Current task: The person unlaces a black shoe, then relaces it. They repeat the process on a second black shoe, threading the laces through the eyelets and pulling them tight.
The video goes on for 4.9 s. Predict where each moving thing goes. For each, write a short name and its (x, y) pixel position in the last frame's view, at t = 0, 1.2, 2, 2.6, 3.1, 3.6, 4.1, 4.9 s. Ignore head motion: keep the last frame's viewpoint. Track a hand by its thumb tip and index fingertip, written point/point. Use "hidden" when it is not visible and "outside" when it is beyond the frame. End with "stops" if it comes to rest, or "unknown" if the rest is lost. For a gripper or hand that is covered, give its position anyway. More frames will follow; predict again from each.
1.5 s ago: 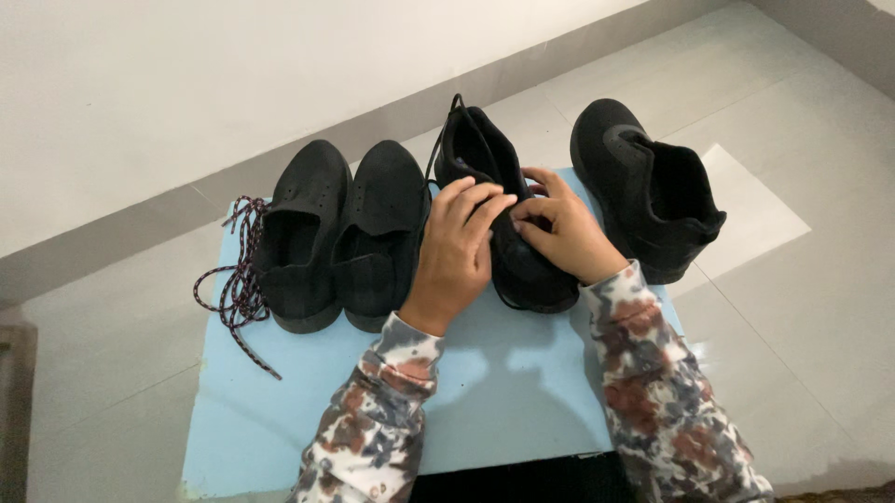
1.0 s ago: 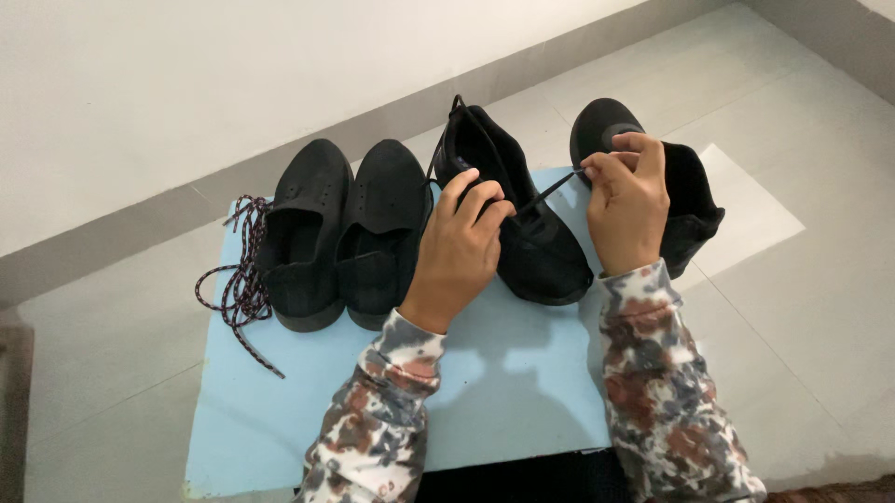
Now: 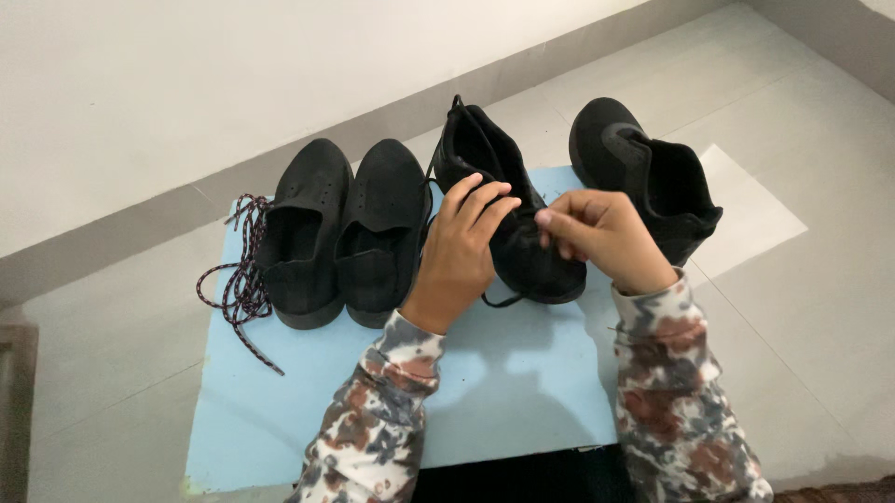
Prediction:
black shoelace: (531, 218) (542, 202) (550, 186) (519, 211) (521, 205) (532, 204) (512, 220) (522, 218)
left hand: (486, 228)/(514, 199) (517, 244)/(507, 224) (487, 217)/(484, 216) (495, 222)/(491, 217) (496, 221)/(493, 220) (492, 227)/(494, 226) (486, 229)/(489, 231) (483, 236)/(475, 238)
right hand: (545, 221)/(548, 237) (534, 218)/(533, 195) (577, 171)/(580, 172) (528, 212)/(526, 180) (531, 207)/(525, 194) (566, 192)/(554, 188) (525, 227)/(520, 213) (545, 208)/(535, 219)

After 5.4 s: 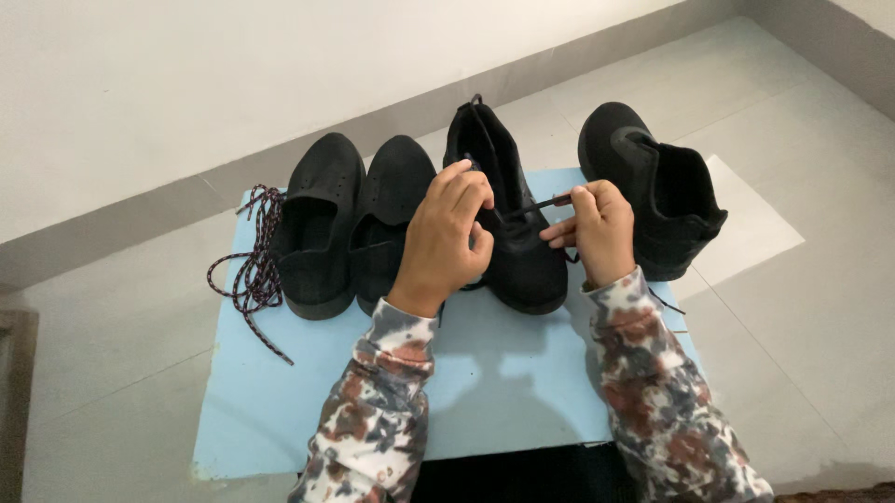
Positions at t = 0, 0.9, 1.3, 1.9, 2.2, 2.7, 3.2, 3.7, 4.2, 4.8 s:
black lace-up shoe: (503, 214) (500, 212) (493, 219) (493, 208) (487, 205) (501, 205) (490, 208) stops
black shoelace: (540, 205) (506, 144) (455, 133) (479, 153) (520, 159) (554, 187) (610, 217) (563, 252) (515, 202) (512, 208)
left hand: (473, 224)/(485, 202) (505, 228)/(505, 191) (495, 235)/(497, 219) (487, 220)/(493, 204) (485, 216)/(485, 189) (501, 217)/(496, 202) (485, 207)/(479, 204) (480, 208)/(484, 202) (488, 216)/(489, 203) (487, 215)/(490, 200)
right hand: (579, 190)/(568, 201) (503, 112)/(501, 102) (432, 94)/(429, 87) (478, 143)/(490, 144) (525, 132)/(520, 145) (641, 126)/(621, 133) (842, 163)/(811, 145) (669, 152)/(654, 146) (523, 195)/(531, 194) (517, 213)/(518, 203)

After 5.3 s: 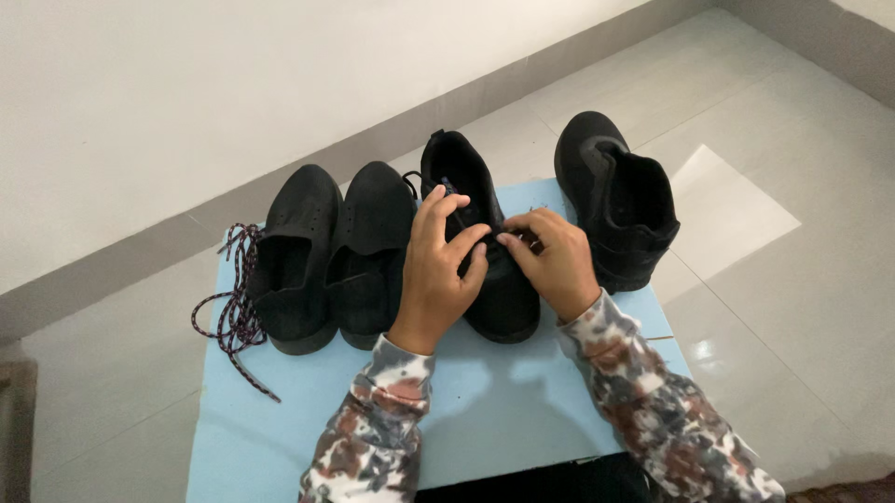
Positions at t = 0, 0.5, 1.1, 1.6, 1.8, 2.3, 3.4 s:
black lace-up shoe: (480, 239) (481, 247) (473, 243) (462, 242) stops
black shoelace: (499, 236) (500, 240) (491, 239) (487, 246) (501, 240) (523, 223) (519, 226)
left hand: (483, 246)/(484, 230) (480, 250)/(478, 229) (465, 224)/(463, 228) (412, 184)/(399, 163) (469, 241)/(472, 227) (483, 247)/(481, 241) (467, 230)/(465, 216)
right hand: (503, 237)/(508, 224) (505, 244)/(506, 235) (490, 260)/(495, 221) (500, 259)/(498, 234) (518, 240)/(504, 217) (591, 187)/(554, 182) (579, 194)/(578, 177)

